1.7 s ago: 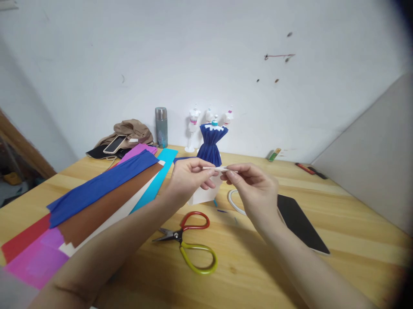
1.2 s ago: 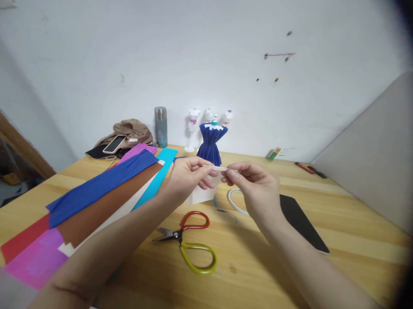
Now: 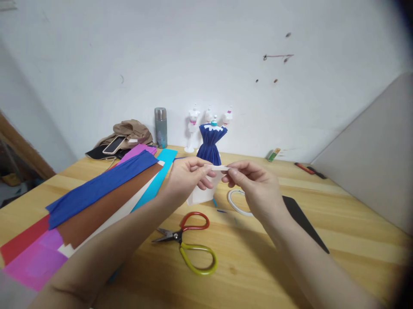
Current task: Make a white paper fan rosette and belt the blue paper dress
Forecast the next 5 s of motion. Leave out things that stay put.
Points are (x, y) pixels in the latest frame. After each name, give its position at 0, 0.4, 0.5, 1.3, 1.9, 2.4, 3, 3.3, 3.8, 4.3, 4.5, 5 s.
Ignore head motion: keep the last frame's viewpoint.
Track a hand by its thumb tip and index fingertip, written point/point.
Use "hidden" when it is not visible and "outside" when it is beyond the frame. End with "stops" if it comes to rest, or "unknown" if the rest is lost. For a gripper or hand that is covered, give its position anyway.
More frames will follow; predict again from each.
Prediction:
white paper strip: (215, 181) (219, 177) (220, 177) (220, 178) (215, 176) (207, 170) (206, 171) (205, 171) (208, 160) (210, 163) (210, 164) (208, 167)
left hand: (215, 165)/(213, 168) (214, 165)/(214, 164) (215, 165)/(214, 165) (214, 166)/(211, 167) (209, 164)/(208, 163) (200, 160)/(202, 154) (197, 162)/(200, 160) (196, 161)/(200, 162) (201, 161)/(200, 162) (203, 162)/(202, 164) (202, 162)/(202, 163) (201, 162)/(203, 158)
right hand: (224, 169)/(227, 170) (229, 169)/(233, 169) (230, 169)/(235, 169) (230, 170)/(235, 170) (226, 167)/(229, 160) (217, 164)/(220, 157) (217, 164)/(217, 161) (217, 163)/(217, 164) (217, 163)/(220, 166) (219, 163)/(222, 167) (219, 163)/(220, 165) (218, 163)/(217, 159)

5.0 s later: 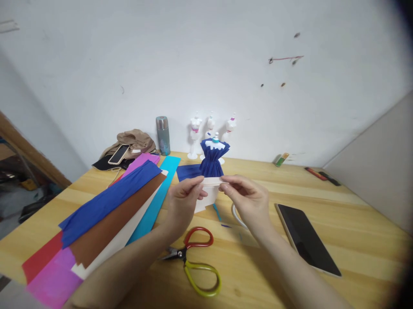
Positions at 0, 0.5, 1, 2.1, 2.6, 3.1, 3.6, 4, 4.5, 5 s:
right hand: (220, 184)/(220, 179) (221, 184)/(216, 182) (219, 185)/(217, 185) (219, 188)/(221, 190) (218, 187)/(220, 188) (219, 186)/(219, 181) (220, 185)/(215, 184) (221, 186)/(218, 185) (219, 188)/(222, 191) (220, 189)/(223, 191)

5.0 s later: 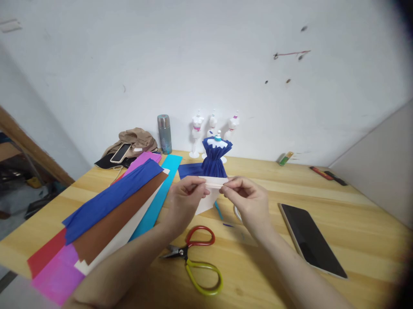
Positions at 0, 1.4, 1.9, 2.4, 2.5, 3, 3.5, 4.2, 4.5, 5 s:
right hand: (222, 188)/(226, 190) (220, 187)/(225, 190) (220, 186)/(222, 183) (222, 185)/(219, 181) (222, 185)/(218, 181) (223, 183)/(219, 182) (224, 183)/(224, 179) (223, 184)/(219, 182) (224, 184)/(220, 185) (225, 184)/(222, 187)

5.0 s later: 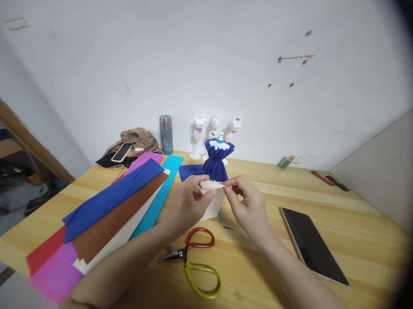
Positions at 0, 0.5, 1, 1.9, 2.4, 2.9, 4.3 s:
left hand: (210, 191)/(210, 179) (212, 195)/(210, 193) (210, 191)/(210, 193) (211, 191)/(209, 192) (211, 188)/(211, 187) stops
right hand: (227, 186)/(223, 189) (225, 188)/(222, 191) (225, 188)/(222, 189) (223, 188)/(222, 192) (223, 187)/(226, 189) (223, 188)/(227, 188) (232, 189)/(237, 194)

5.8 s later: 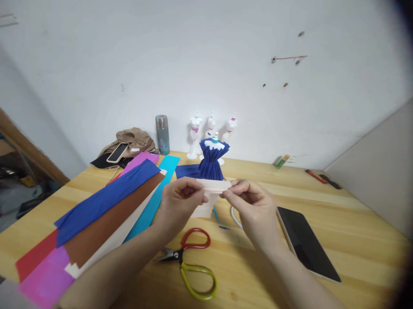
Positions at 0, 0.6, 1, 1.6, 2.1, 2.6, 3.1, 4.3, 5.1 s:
left hand: (205, 192)/(202, 192) (205, 192)/(203, 193) (199, 187)/(207, 186) (195, 189)/(207, 188) (197, 186)/(198, 186) (202, 186)/(201, 187) (202, 187)/(202, 190) (197, 185)/(203, 184) (201, 186)/(202, 185)
right hand: (223, 191)/(231, 197) (223, 190)/(230, 197) (222, 190)/(220, 186) (223, 188)/(218, 189) (220, 187)/(218, 187) (221, 190)/(222, 191) (221, 191)/(223, 190) (221, 187)/(217, 186) (220, 188)/(218, 188)

